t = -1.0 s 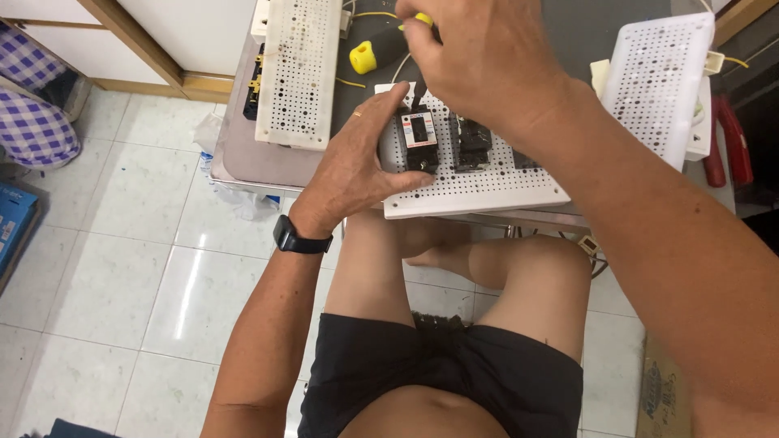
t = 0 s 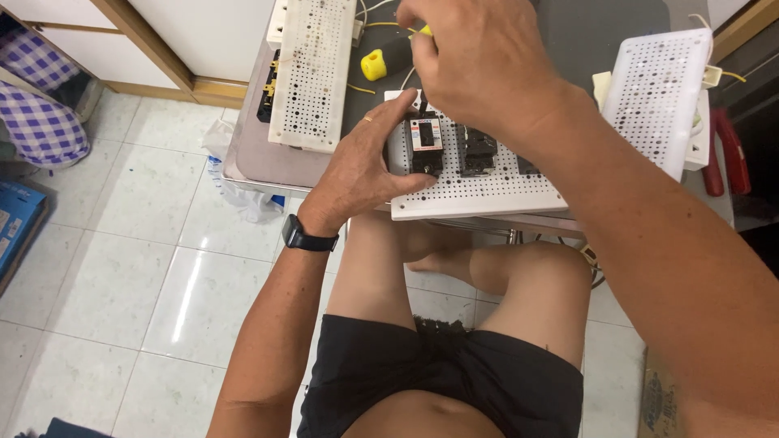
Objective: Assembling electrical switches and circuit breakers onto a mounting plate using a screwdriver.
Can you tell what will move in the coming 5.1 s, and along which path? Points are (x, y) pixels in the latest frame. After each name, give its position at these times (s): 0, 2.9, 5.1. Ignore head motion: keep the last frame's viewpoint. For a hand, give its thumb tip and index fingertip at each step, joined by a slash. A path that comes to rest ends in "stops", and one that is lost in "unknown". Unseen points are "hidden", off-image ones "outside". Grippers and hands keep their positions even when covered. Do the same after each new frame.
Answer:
black screwdriver with blue cap: (424, 92) (433, 64) (533, 325)
right hand: (424, 37)/(409, 27) (446, 50)/(449, 38) (541, 299)/(519, 281)

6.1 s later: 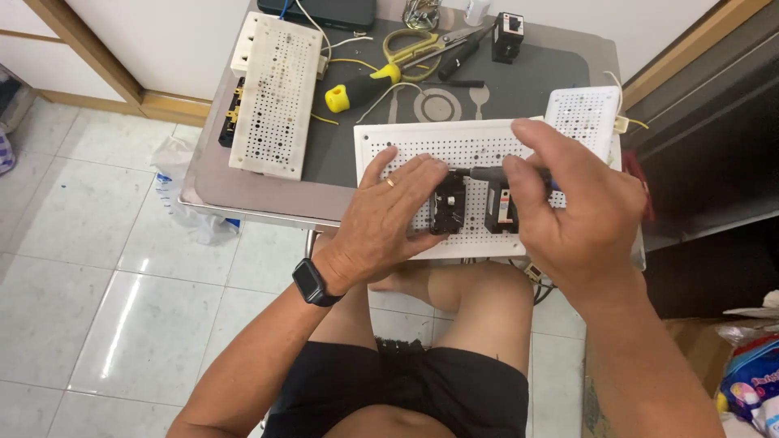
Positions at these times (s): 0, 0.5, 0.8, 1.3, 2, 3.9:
black screwdriver with blue cap: (502, 175) (477, 179) (467, 161) (454, 138) (450, 137) (452, 144)
wide white perforated mounting plate: (441, 191) (442, 194) (435, 198) (434, 199) (434, 203) (432, 206)
left hand: (443, 233)/(442, 168) (445, 233)/(442, 167) (436, 231)/(434, 151) stops
right hand: (518, 157)/(525, 131) (494, 159)/(494, 148) (456, 147)/(460, 143) (447, 104)/(453, 102) (451, 113)/(431, 104) (453, 124)/(434, 98)

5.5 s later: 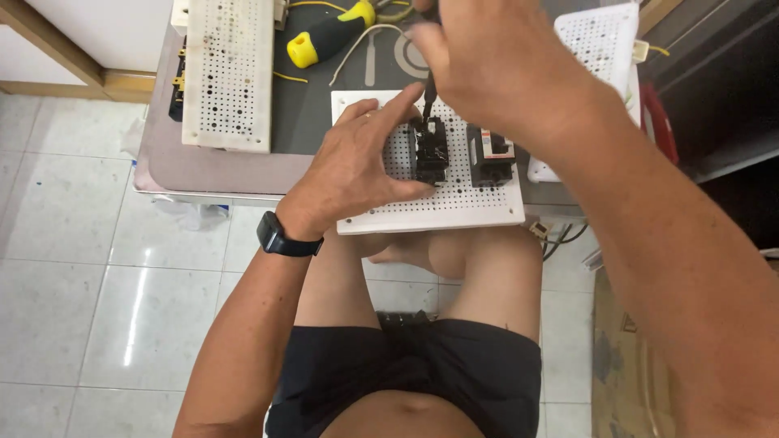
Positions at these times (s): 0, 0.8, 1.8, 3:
black screwdriver with blue cap: (431, 83) (436, 82) (429, 109) hidden
left hand: (429, 193)/(418, 85) (429, 194)/(421, 89) (433, 202)/(426, 92) (450, 105)/(442, 110)
right hand: (428, 30)/(434, 22) (438, 32)/(406, 4) (440, 44)/(445, 35) outside/(393, 25)

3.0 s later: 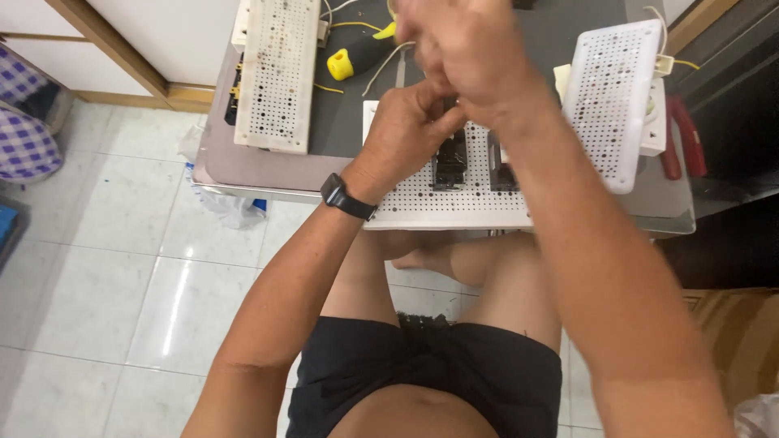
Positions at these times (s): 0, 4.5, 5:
left hand: (466, 111)/(459, 116) (445, 195)/(440, 89) (443, 196)/(442, 91)

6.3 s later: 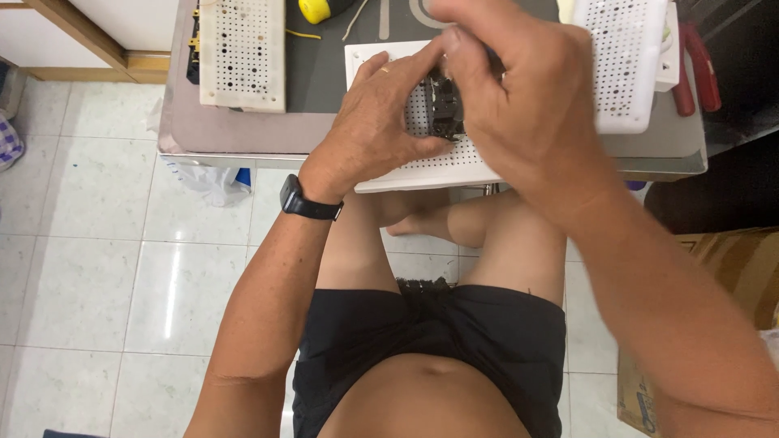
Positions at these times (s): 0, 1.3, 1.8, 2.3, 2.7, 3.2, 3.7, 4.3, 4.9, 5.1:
black screwdriver with blue cap: (493, 67) hidden hidden (486, 63) (486, 64) (486, 64) (492, 54) (487, 65) (553, 230) (482, 291)
black switch block with metal contacts: (444, 105) (440, 107) (443, 108) (446, 107) (447, 105) (443, 107) (446, 104) (445, 103) (443, 6) outside
left hand: (446, 149)/(449, 64) (445, 150)/(449, 49) (447, 150)/(450, 52) (448, 150)/(453, 43) (451, 147)/(459, 46) (446, 149)/(452, 54) (447, 153)/(448, 44) (449, 149)/(450, 39) (459, 46)/outside outside

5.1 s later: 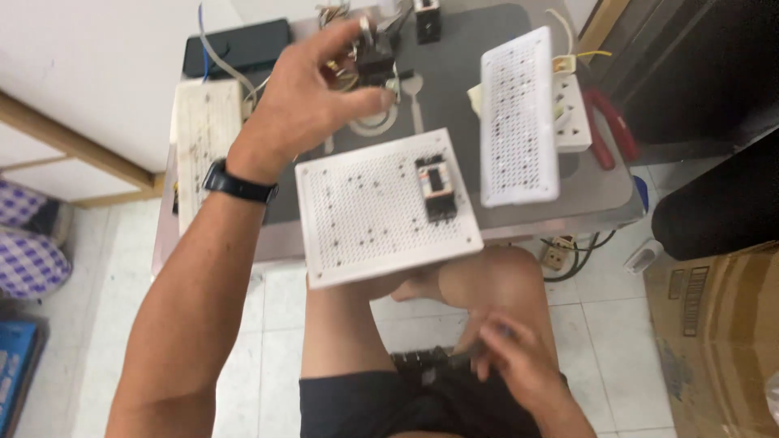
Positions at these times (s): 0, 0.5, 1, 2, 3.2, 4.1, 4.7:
black screwdriver with blue cap: (463, 358) (502, 336) (503, 357) (436, 212) (438, 179) (444, 188) hidden
right hand: (483, 328)/(471, 326) (495, 336)/(474, 332) (497, 327)/(475, 311) (463, 165)/(446, 159) (409, 135)/(410, 113) (426, 149)/(441, 149) (435, 160)/(409, 159)

